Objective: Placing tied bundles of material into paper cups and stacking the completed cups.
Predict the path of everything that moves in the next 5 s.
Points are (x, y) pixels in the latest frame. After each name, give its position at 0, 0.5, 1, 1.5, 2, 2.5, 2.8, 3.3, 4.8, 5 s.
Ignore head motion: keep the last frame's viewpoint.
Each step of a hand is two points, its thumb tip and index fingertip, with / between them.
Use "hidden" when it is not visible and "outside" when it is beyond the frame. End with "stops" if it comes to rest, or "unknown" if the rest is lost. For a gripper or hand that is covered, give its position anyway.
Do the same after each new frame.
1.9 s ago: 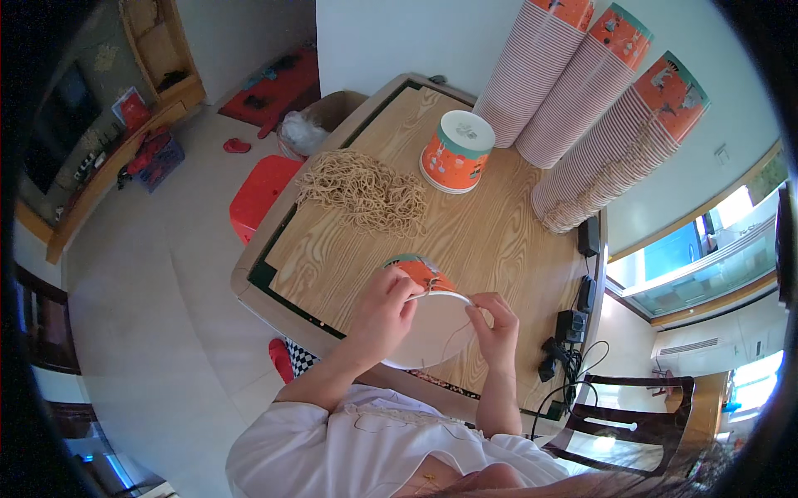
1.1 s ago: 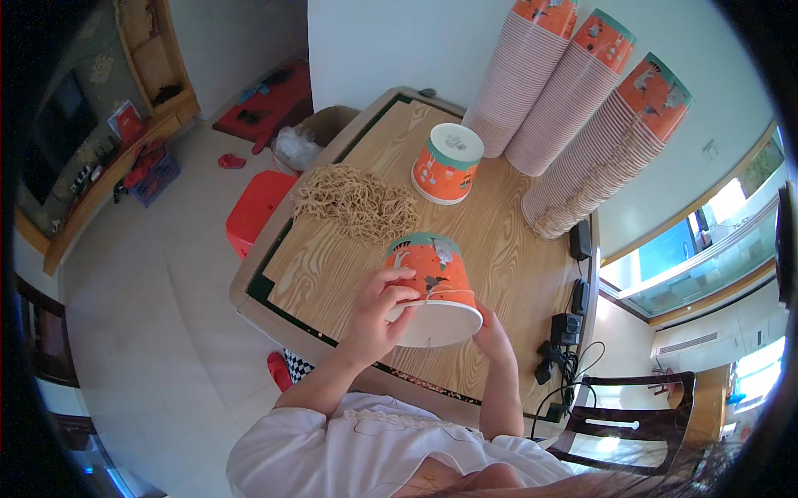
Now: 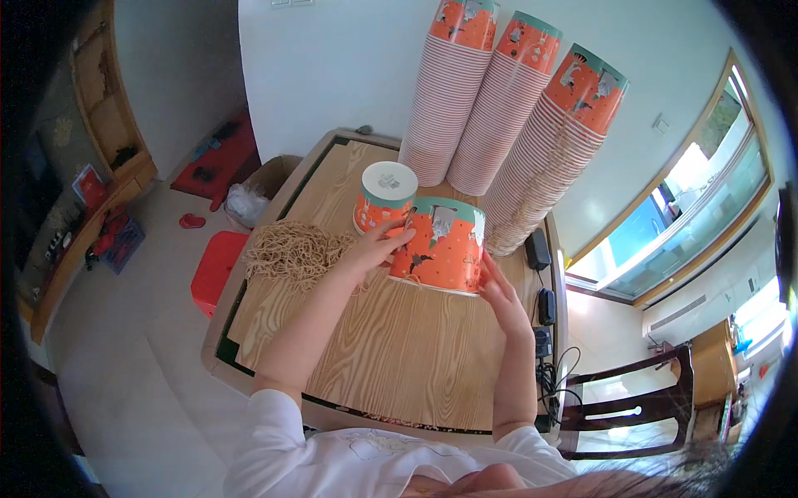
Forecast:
orange Halloween paper cup with twine handle: (438, 245) (523, 160) (622, 47) (593, 78) (589, 86) stops
orange Halloween paper cup: (385, 195) (385, 195) (385, 195) (385, 195) (385, 195) (385, 195) (385, 195) (389, 201) (409, 208) (418, 205)
short stack of orange paper cups: (384, 240) (384, 240) (384, 240) (384, 240) (384, 240) (384, 240) (384, 240) (394, 244) (372, 226) (373, 220)
left hand: (411, 230)/(405, 221) (484, 142)/(484, 115) (607, 28)/(593, 12) (576, 62)/(569, 58) (513, 110)/(508, 91) (345, 205)/(344, 198) (356, 203)/(354, 205) (366, 211)/(363, 210) (371, 211)/(378, 216) (369, 210)/(384, 206)
right hand: (486, 280)/(486, 252) (549, 218)/(575, 177) (646, 85)/(661, 62) (618, 112)/(629, 92) (621, 136)/(627, 124) (446, 215)/(445, 210) (430, 210)/(426, 207) (429, 220)/(425, 224) (441, 216)/(439, 217) (445, 225)/(439, 217)

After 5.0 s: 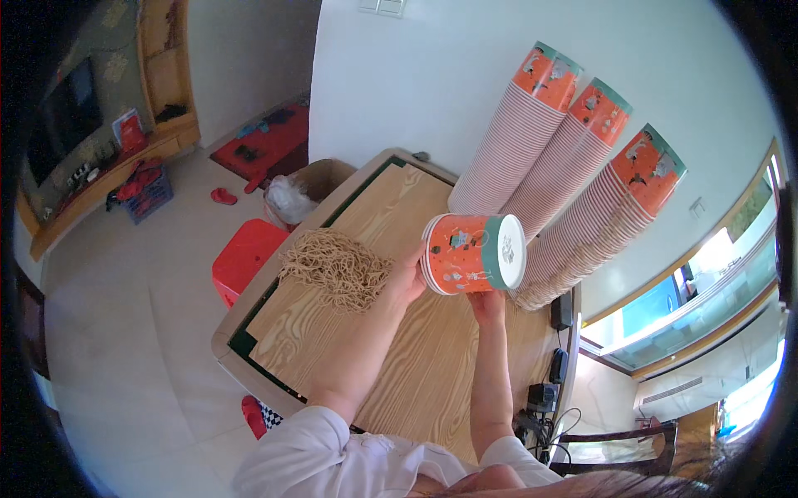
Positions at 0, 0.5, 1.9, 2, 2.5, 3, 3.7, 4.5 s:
orange Halloween paper cup: (476, 253) (457, 339) (474, 391) (474, 386) (449, 361) (432, 371) (424, 371) (421, 380)
short stack of orange paper cups: (426, 254) (438, 282) (448, 249) (446, 245) (434, 248) stops
left hand: (423, 243)/(437, 242) (407, 293)/(417, 297) (416, 242)/(428, 240) (412, 238)/(424, 236) (400, 299)/(401, 292) (356, 329)/(355, 325) (360, 253)/(356, 250) (412, 226)/(407, 228)
right hand: (489, 273)/(483, 264) (493, 310)/(487, 306) (522, 366)/(524, 363) (522, 369)/(524, 366) (453, 397)/(458, 390) (475, 374)/(484, 355) (468, 369)/(466, 367) (496, 350)/(492, 347)

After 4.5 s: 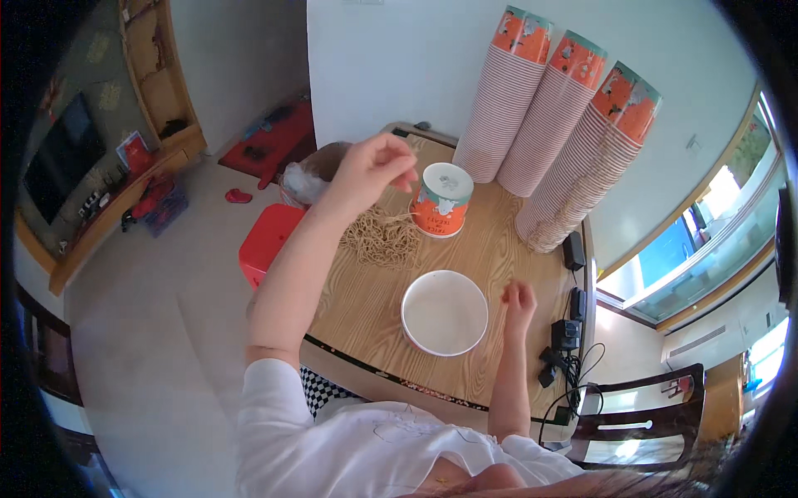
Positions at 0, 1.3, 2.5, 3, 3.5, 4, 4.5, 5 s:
piece of tan twine: (413, 199) (457, 325) (443, 332) (445, 324) (458, 335) (470, 337) (512, 343) hidden
piece of tan twine: hidden (438, 320) (418, 331) (432, 335) (445, 339) (433, 318) (356, 298) (320, 240)
left hand: (412, 158)/(409, 161) (432, 332)/(437, 323) (413, 308)/(420, 313) (355, 288)/(365, 288) (444, 341)/(444, 327) (404, 297)/(409, 299) (285, 259)/(292, 258) (334, 232)/(335, 231)
right hand: (512, 285)/(509, 282) (468, 321)/(461, 317) (450, 353)/(457, 348) (514, 340)/(520, 341) (472, 331)/(477, 329) (511, 353)/(509, 349) (570, 338)/(563, 342) (621, 360)/(614, 359)

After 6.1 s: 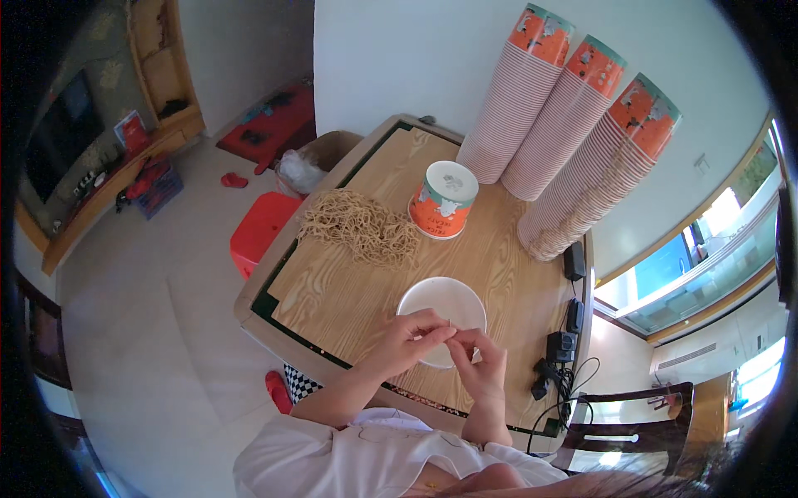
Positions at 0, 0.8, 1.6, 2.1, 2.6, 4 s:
piece of tan twine: (454, 332) (458, 333) (463, 332) (461, 333) (439, 326) (466, 320)
left hand: (449, 334)/(450, 339) (447, 341)/(454, 336) (451, 335)/(450, 332) (452, 339)/(451, 335) (443, 332)/(441, 331) (465, 324)/(463, 327)
right hand: (451, 340)/(454, 341) (459, 337)/(466, 324) (488, 325)/(482, 331) (465, 335)/(468, 334) (468, 275)/(470, 264) (472, 328)/(472, 323)

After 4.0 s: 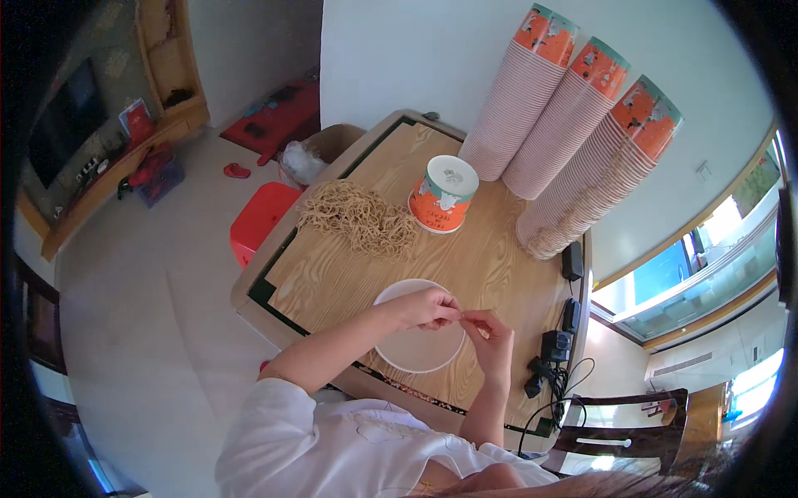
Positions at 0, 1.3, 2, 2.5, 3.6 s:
piece of tan twine: (461, 314) (447, 299) stops
left hand: (461, 317)/(458, 321) (446, 305)/(440, 304) stops
right hand: (467, 322)/(467, 317) (463, 311)/(460, 305) (461, 312)/(458, 305) (460, 312)/(457, 303) (456, 302)/(451, 292)

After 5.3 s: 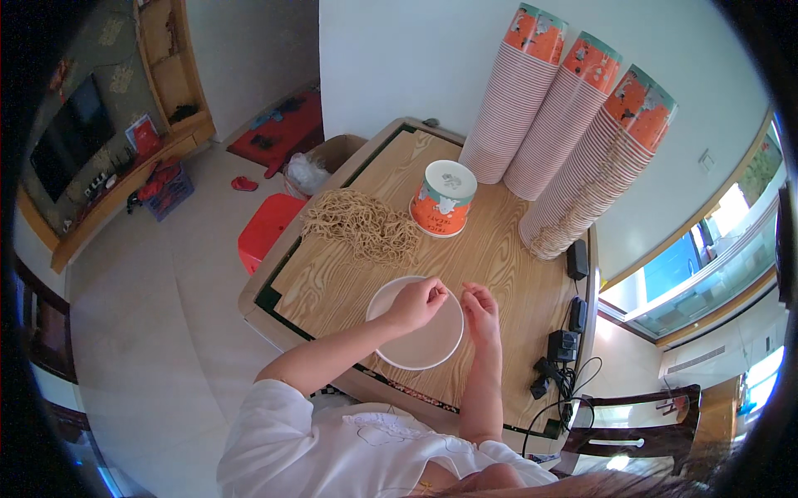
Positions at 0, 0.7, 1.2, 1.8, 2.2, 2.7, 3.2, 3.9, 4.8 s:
orange Halloween paper cup: (415, 329) (415, 329) (415, 329) (417, 331) (417, 331) (417, 332) (417, 332) (428, 356) (431, 382)
piece of tan twine: (453, 294) (453, 296) (441, 297) (445, 300) (446, 297) (448, 295) (452, 296) (453, 309) (445, 323)
left hand: (444, 296)/(440, 294) (452, 301)/(449, 299) (439, 300)/(435, 297) (442, 309)/(438, 307) (444, 307)/(438, 304) (445, 306)/(440, 304) (445, 303)/(441, 301) (439, 307)/(432, 302) (448, 334)/(446, 335)
right hand: (465, 296)/(463, 286) (460, 299)/(460, 299) (469, 288)/(463, 294) (460, 299)/(456, 297) (460, 302)/(456, 299) (458, 303)/(454, 298) (458, 303)/(454, 298) (465, 299)/(463, 298) (454, 314)/(450, 316)

